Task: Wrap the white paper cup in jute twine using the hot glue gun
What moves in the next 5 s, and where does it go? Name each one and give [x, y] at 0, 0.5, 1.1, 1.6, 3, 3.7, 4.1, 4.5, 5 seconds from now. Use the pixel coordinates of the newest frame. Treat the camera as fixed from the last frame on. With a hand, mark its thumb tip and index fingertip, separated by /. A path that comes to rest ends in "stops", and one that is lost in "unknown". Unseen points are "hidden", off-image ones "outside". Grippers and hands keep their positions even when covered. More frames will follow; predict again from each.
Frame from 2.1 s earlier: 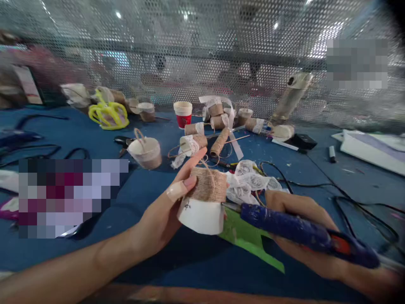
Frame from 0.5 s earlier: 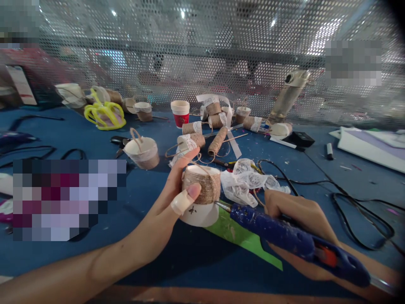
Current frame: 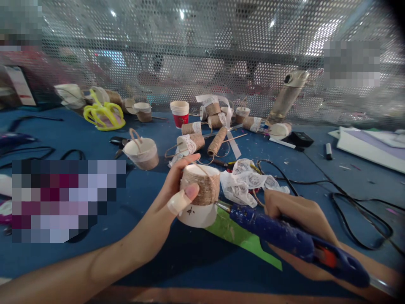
blue hot glue gun: [292, 240] [290, 237] [293, 241] [293, 240] [298, 248] stops
jute twine strand: [206, 176] [203, 176] [201, 176] [196, 176] [195, 175] [193, 175] [188, 170] stops
left hand: [190, 181]/[196, 160] [187, 176]/[201, 162] [192, 174]/[207, 169] [192, 170]/[210, 168] [195, 170]/[209, 169] [192, 169]/[209, 166] [193, 163]/[209, 163] [192, 166]/[209, 166] [193, 167]/[210, 167]
right hand: [265, 220]/[286, 232] [266, 229]/[287, 231] [268, 230]/[289, 235] [266, 223]/[289, 233] [271, 231]/[290, 237] [268, 228]/[292, 238] [269, 230]/[291, 236] [273, 235]/[291, 238] [271, 235]/[291, 238]

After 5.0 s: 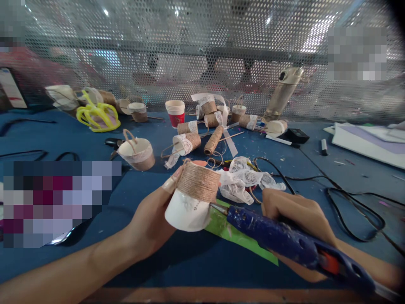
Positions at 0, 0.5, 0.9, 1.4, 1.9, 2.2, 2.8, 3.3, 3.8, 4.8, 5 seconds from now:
white paper cup wrapped in twine: [193, 197] [196, 199] [199, 199] [193, 196] [203, 207] [213, 239] [208, 214] [205, 201] [209, 203] [215, 210] [214, 207]
blue hot glue gun: [292, 243] [292, 245] [292, 246] [288, 239] [298, 212] [288, 216] [298, 212] [285, 200] [279, 191] [267, 187] [266, 184]
jute twine strand: [184, 171] [187, 173] [191, 178] [187, 176] [208, 191] [229, 228] [231, 212] [232, 209] [234, 206] [237, 211] hidden
left hand: [187, 167]/[205, 166] [186, 168]/[204, 168] [190, 171]/[202, 168] [183, 168]/[193, 162] [200, 181]/[210, 174] [225, 214]/[232, 203] [208, 189]/[213, 183] [199, 178]/[204, 171] [200, 179]/[207, 169] [201, 189]/[210, 177] [199, 188]/[211, 174]
right hand: [266, 231]/[285, 234] [270, 234]/[286, 236] [271, 235]/[286, 236] [263, 221]/[285, 229] [260, 205]/[276, 213] [249, 214]/[261, 217] [250, 218]/[263, 213] [243, 222]/[254, 208] [239, 208]/[246, 204] [237, 210]/[245, 199] [235, 207]/[245, 200]

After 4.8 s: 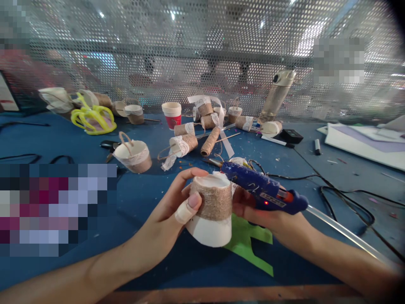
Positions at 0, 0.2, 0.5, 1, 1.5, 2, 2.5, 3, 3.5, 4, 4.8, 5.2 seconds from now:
white paper cup wrapped in twine: [211, 210] [210, 207] [209, 208] [210, 202] [209, 206] [205, 223] [214, 257] [193, 202] [190, 198] [189, 198] [193, 197] [189, 197]
blue hot glue gun: [261, 187] [260, 184] [256, 189] [258, 185] [259, 189] [279, 168] [255, 181] [288, 200] [286, 224] [284, 227] [283, 234] [281, 230]
jute twine strand: [233, 211] hidden hidden hidden hidden [237, 197] [227, 228] [200, 182] [192, 181] [194, 182] [198, 182] [193, 182]
left hand: [197, 190]/[206, 178] [195, 189]/[207, 175] [210, 195]/[211, 176] [202, 189]/[206, 171] [208, 190]/[212, 175] [204, 191]/[227, 196] [216, 218]/[242, 205] [185, 175]/[196, 153] [180, 169]/[190, 152] [183, 172]/[196, 157] [189, 184]/[195, 166] [182, 178]/[193, 161]
right hand: [232, 210]/[241, 200] [230, 207]/[240, 200] [227, 211]/[239, 201] [229, 205]/[239, 201] [230, 209]/[239, 200] [244, 178]/[252, 179] [232, 194]/[239, 191] [249, 206]/[260, 212] [254, 224]/[275, 228] [252, 220]/[277, 227] [259, 230]/[276, 226] [257, 226]/[276, 225]

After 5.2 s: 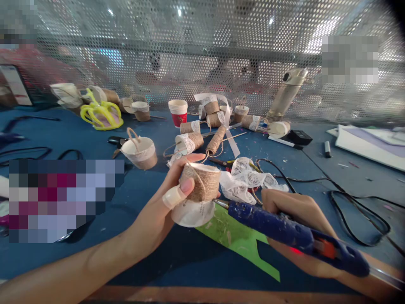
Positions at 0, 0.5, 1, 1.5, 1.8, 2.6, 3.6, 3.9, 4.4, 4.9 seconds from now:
blue hot glue gun: [292, 234] [295, 235] [293, 231] [294, 236] [299, 240] [298, 238] [305, 246] [303, 245] [304, 247] [300, 243]
jute twine strand: [201, 180] [198, 181] [191, 180] [192, 180] [194, 181] [182, 178] [190, 180] [185, 175] [190, 178] [183, 173]
left hand: [191, 176]/[201, 158] [191, 171]/[207, 164] [188, 170]/[206, 164] [187, 169]/[204, 159] [190, 170]/[203, 165] [179, 168]/[201, 163] [190, 172]/[205, 165] [182, 169]/[205, 164] [189, 172]/[205, 163] [182, 168]/[206, 166]
right hand: [265, 228]/[287, 229] [265, 222]/[290, 231] [262, 227]/[287, 229] [258, 232]/[286, 228] [263, 233]/[288, 233] [267, 233]/[287, 233] [267, 230]/[292, 238] [270, 231]/[291, 235] [269, 239]/[291, 236] [268, 238]/[291, 233]

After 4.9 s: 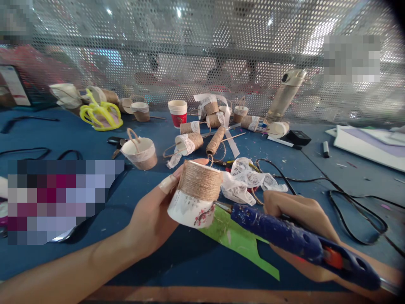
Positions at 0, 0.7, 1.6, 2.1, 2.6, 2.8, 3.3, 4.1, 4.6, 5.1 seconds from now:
white paper cup wrapped in twine: [195, 195] [195, 196] [196, 197] [215, 234] [218, 242] [216, 230] [212, 206] [212, 204] [216, 208] [214, 208]
blue hot glue gun: [299, 242] [300, 243] [300, 244] [300, 204] [283, 223] [293, 220] [294, 207] [286, 198] [281, 195] [274, 203]
jute twine strand: [184, 173] [212, 160] [212, 160] [228, 216] [238, 229] [236, 225] [238, 212] [238, 210] [241, 208] [236, 210]
left hand: [182, 168]/[206, 166] [190, 170]/[211, 171] [194, 172]/[216, 173] [224, 216]/[230, 198] [232, 227]/[238, 222] [226, 209]/[233, 198] [211, 184]/[211, 180] [206, 184]/[210, 178] [207, 188]/[212, 179] [219, 192]/[214, 181]
right hand: [268, 237]/[291, 232] [268, 228]/[291, 233] [270, 237]/[292, 236] [254, 212]/[267, 208] [246, 223]/[258, 224] [252, 219]/[263, 218] [249, 221]/[258, 213] [245, 218]/[254, 209] [243, 211]/[252, 207] [242, 215]/[248, 210]

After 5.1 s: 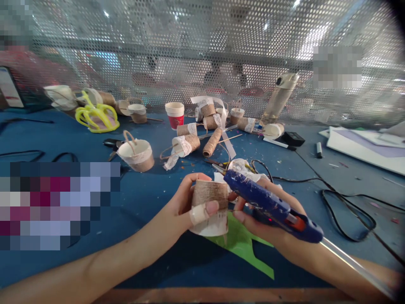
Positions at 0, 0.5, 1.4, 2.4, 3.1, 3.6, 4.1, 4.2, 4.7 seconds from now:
white paper cup wrapped in twine: [209, 209] [209, 207] [208, 207] [215, 214] [216, 215] [215, 216] [216, 217] [216, 218] [216, 221]
blue hot glue gun: [268, 203] [268, 201] [276, 194] [276, 196] [272, 197] [272, 198] [276, 194] [277, 195] [277, 199]
jute twine strand: [231, 210] [231, 210] [234, 204] [239, 207] hidden hidden hidden hidden hidden
left hand: [214, 193]/[210, 183] [215, 198]/[210, 182] [219, 210]/[204, 188] [226, 238]/[219, 191] [223, 249]/[220, 196] [221, 251]/[219, 197] [220, 252]/[222, 203] [220, 253]/[224, 204] [220, 253]/[227, 209]
right hand: [237, 215]/[242, 210] [235, 216]/[241, 210] [238, 206]/[247, 208] [240, 212]/[246, 206] [241, 215]/[247, 210] [240, 217]/[248, 209] [245, 214]/[252, 203] [245, 215]/[252, 203] [246, 217]/[253, 207]

